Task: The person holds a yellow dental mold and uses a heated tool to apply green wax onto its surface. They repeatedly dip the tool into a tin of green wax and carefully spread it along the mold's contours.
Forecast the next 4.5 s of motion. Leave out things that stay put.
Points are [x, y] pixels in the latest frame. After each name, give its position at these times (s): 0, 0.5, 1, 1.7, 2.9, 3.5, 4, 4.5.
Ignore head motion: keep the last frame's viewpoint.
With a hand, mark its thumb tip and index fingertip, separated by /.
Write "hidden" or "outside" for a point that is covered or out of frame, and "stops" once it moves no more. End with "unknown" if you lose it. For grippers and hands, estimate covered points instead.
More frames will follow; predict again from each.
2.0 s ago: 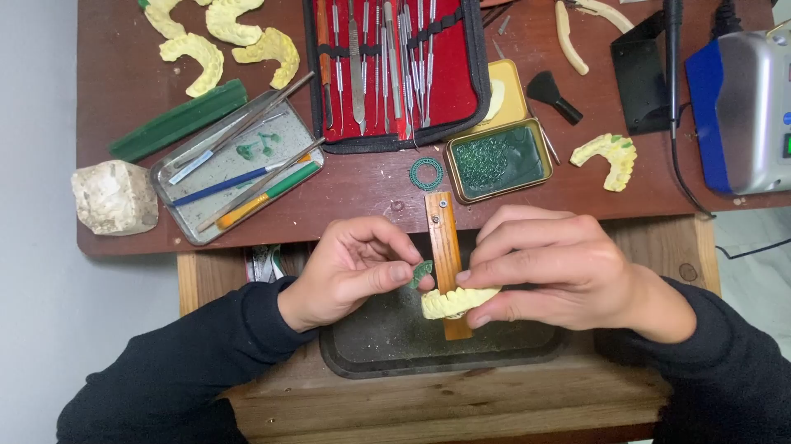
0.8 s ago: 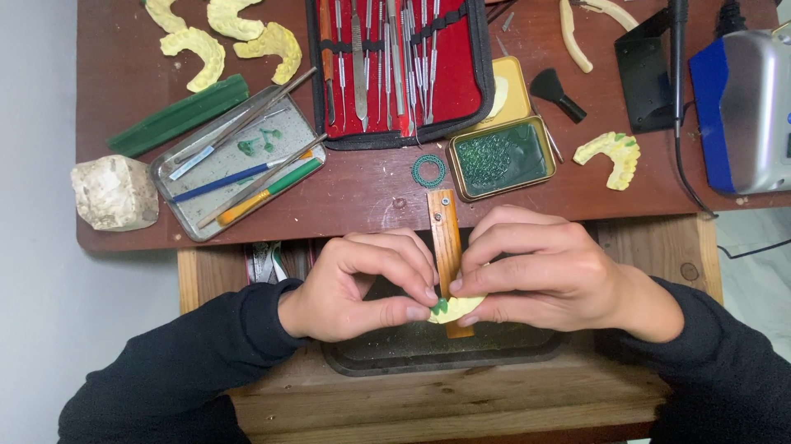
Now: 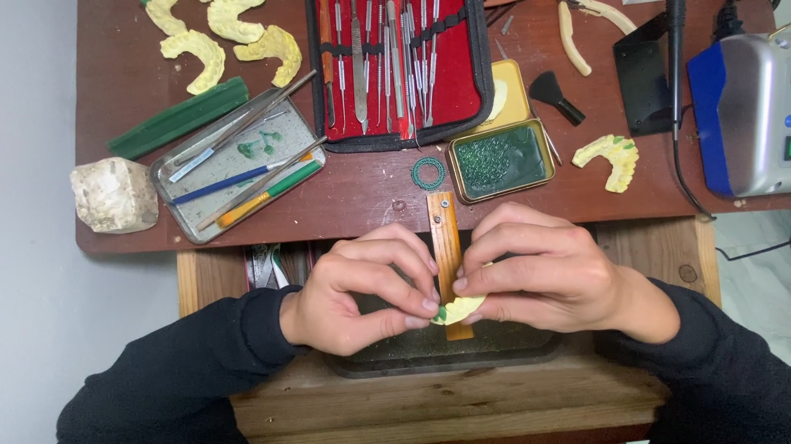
green wax teeth piece: [440, 314] [437, 301] [434, 298] [435, 300] [433, 292] [437, 311] [432, 311] [431, 315]
left hand: [427, 320]/[430, 315] [427, 309]/[435, 294] [436, 313]/[437, 286] [435, 313]/[439, 287] [436, 310]/[436, 291] [435, 315]/[433, 301] [430, 314]/[425, 312] [428, 318]/[419, 323]
right hand: [468, 316]/[459, 286] [462, 311]/[460, 280] [467, 308]/[459, 278] [465, 309]/[457, 282] [489, 321]/[471, 314] [488, 310]/[467, 300] [480, 319]/[466, 321] [470, 306]/[467, 324]

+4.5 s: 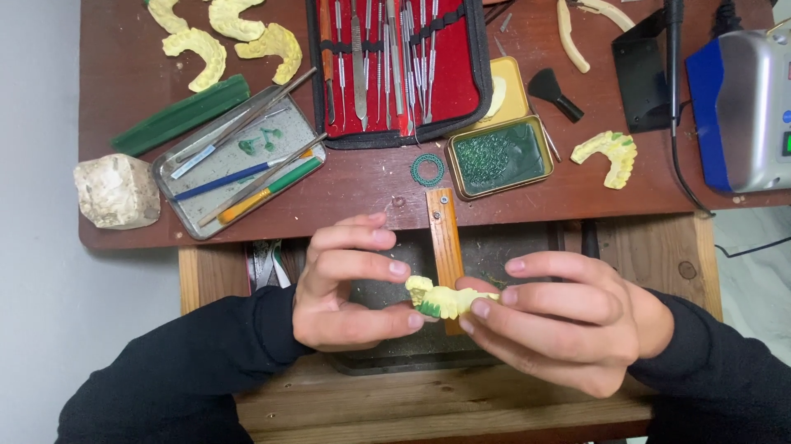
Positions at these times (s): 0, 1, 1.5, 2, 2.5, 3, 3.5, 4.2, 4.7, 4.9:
yellow dental mold: [445, 300] [444, 296] [435, 292] [393, 274] [396, 268] [395, 257] [397, 267] [401, 256] [413, 251] [406, 241]
green wax teeth piece: [429, 310] [424, 280] [416, 269] [407, 257] [410, 253] [408, 242] [407, 251] [408, 238] [421, 236] [420, 230]
black corded heated wax pen: [674, 49] [674, 49] [674, 49] [675, 33] [678, 27] [717, 12] [724, 134] [701, 227] [677, 200] [634, 167]
left hand: [427, 313]/[418, 318] [418, 295]/[422, 286] [420, 285]/[414, 257] [404, 288]/[389, 250] [403, 286]/[384, 249] [403, 274]/[384, 234] [406, 286]/[396, 242] [410, 272]/[393, 227] [410, 253]/[405, 203] [406, 244]/[407, 206]
right hand: [468, 300]/[465, 318] [467, 317]/[463, 304] [502, 228]/[515, 208] [663, 51]/[682, 39] [670, 44]/[685, 31] [708, 29]/outside [728, 162]/[719, 143] [711, 231]/[711, 243] [668, 196]/[667, 170] [584, 182]/[600, 152]

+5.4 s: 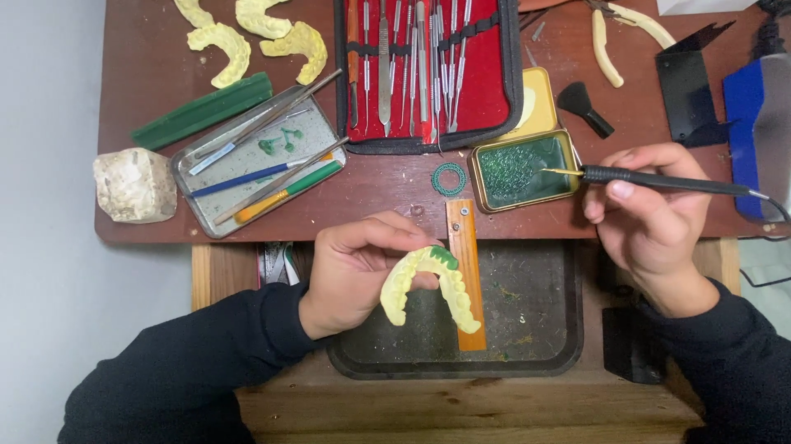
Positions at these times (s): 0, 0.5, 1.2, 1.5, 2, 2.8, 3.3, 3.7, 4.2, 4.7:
yellow dental mold: [428, 271] [430, 268] [441, 272] [457, 276] stops
green wax teeth piece: [444, 258] [446, 254] [445, 257] [460, 262] stops
black corded heated wax pen: [655, 181] [653, 176] [631, 173] [628, 175] [628, 176] [611, 233] [569, 249] stops
left hand: [432, 292]/[424, 246] [434, 284]/[426, 231] [439, 291]/[429, 240] [451, 289]/[446, 250] [459, 286]/[447, 247] stops
right hand: [614, 186]/[625, 170] [602, 176]/[624, 166] [569, 164]/[589, 167] [568, 163]/[589, 169] [568, 163]/[589, 169] [561, 242]/[579, 221] [520, 271]/[536, 247] stops

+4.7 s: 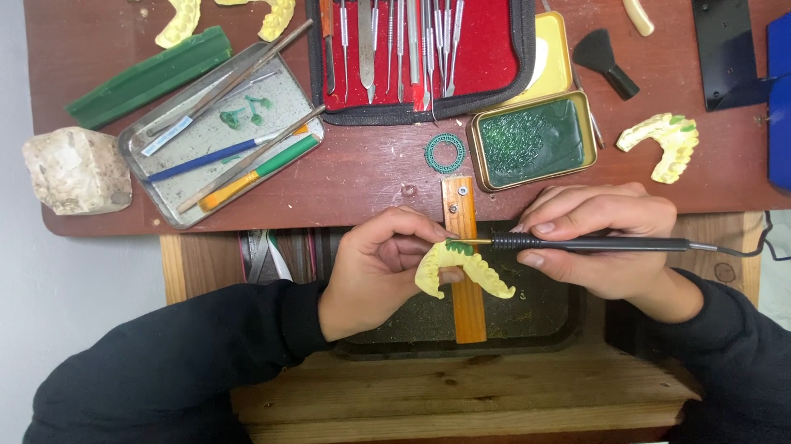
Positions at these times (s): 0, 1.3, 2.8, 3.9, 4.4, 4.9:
yellow dental mold: [457, 264] [457, 264] [456, 265] [454, 266] [449, 269] [428, 285]
green wax teeth piece: [460, 247] [459, 247] [460, 248] [459, 248] [460, 254] [458, 268]
black corded heated wax pen: [583, 243] [585, 243] [585, 243] [591, 240] [613, 222] [623, 215]
left hand: [457, 284]/[442, 241] [457, 285]/[441, 241] [456, 285]/[442, 244] [456, 283]/[443, 243] [454, 283]/[440, 246] [441, 276]/[439, 264]
right hand: [522, 262]/[543, 237] [523, 263]/[544, 237] [524, 262]/[545, 236] [530, 257]/[548, 230] [564, 235]/[577, 210] [576, 227]/[589, 202]

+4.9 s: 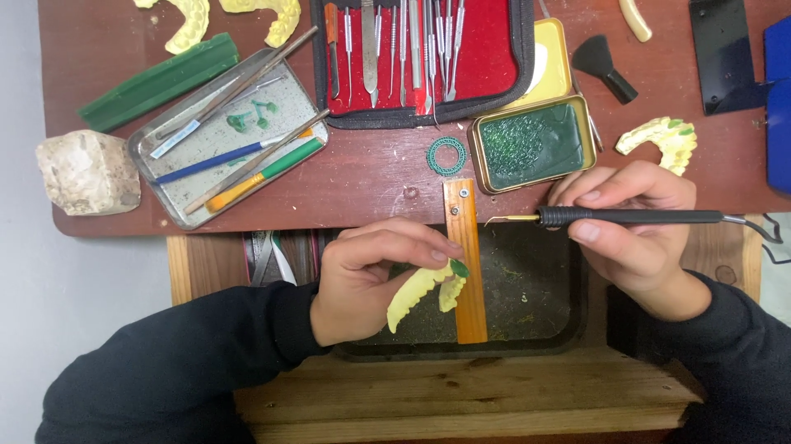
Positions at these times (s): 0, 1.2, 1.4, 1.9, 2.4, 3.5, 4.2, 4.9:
yellow dental mold: [429, 284] [418, 274] [416, 279] [418, 289] [419, 286] [428, 264] [443, 265] [455, 274]
green wax teeth piece: [459, 268] [456, 278] [457, 275] [458, 275] [460, 281] [455, 259] [456, 252] [454, 252]
left hand: [442, 275]/[440, 263] [441, 278]/[449, 246] [439, 279]/[450, 253] [442, 288]/[450, 263] [439, 286]/[448, 263] [433, 265]/[410, 257] [442, 282]/[415, 245] [445, 294]/[428, 252]

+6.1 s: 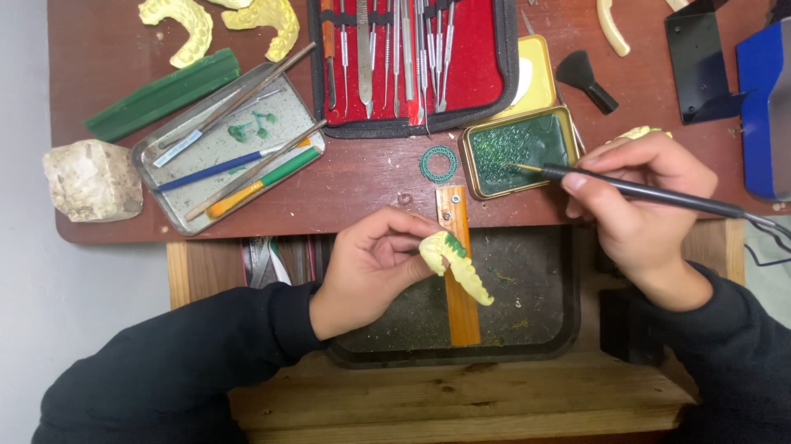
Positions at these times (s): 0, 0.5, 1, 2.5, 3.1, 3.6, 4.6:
black corded heated wax pen: [630, 189] [617, 187] [621, 186] [572, 239] stops
left hand: [439, 268]/[435, 234] [443, 277]/[435, 244] [441, 277]/[432, 246] [447, 279]/[426, 253] stops
right hand: [566, 171]/[595, 170] [553, 167]/[574, 167] [559, 166]/[582, 167] [514, 257]/[529, 233] stops

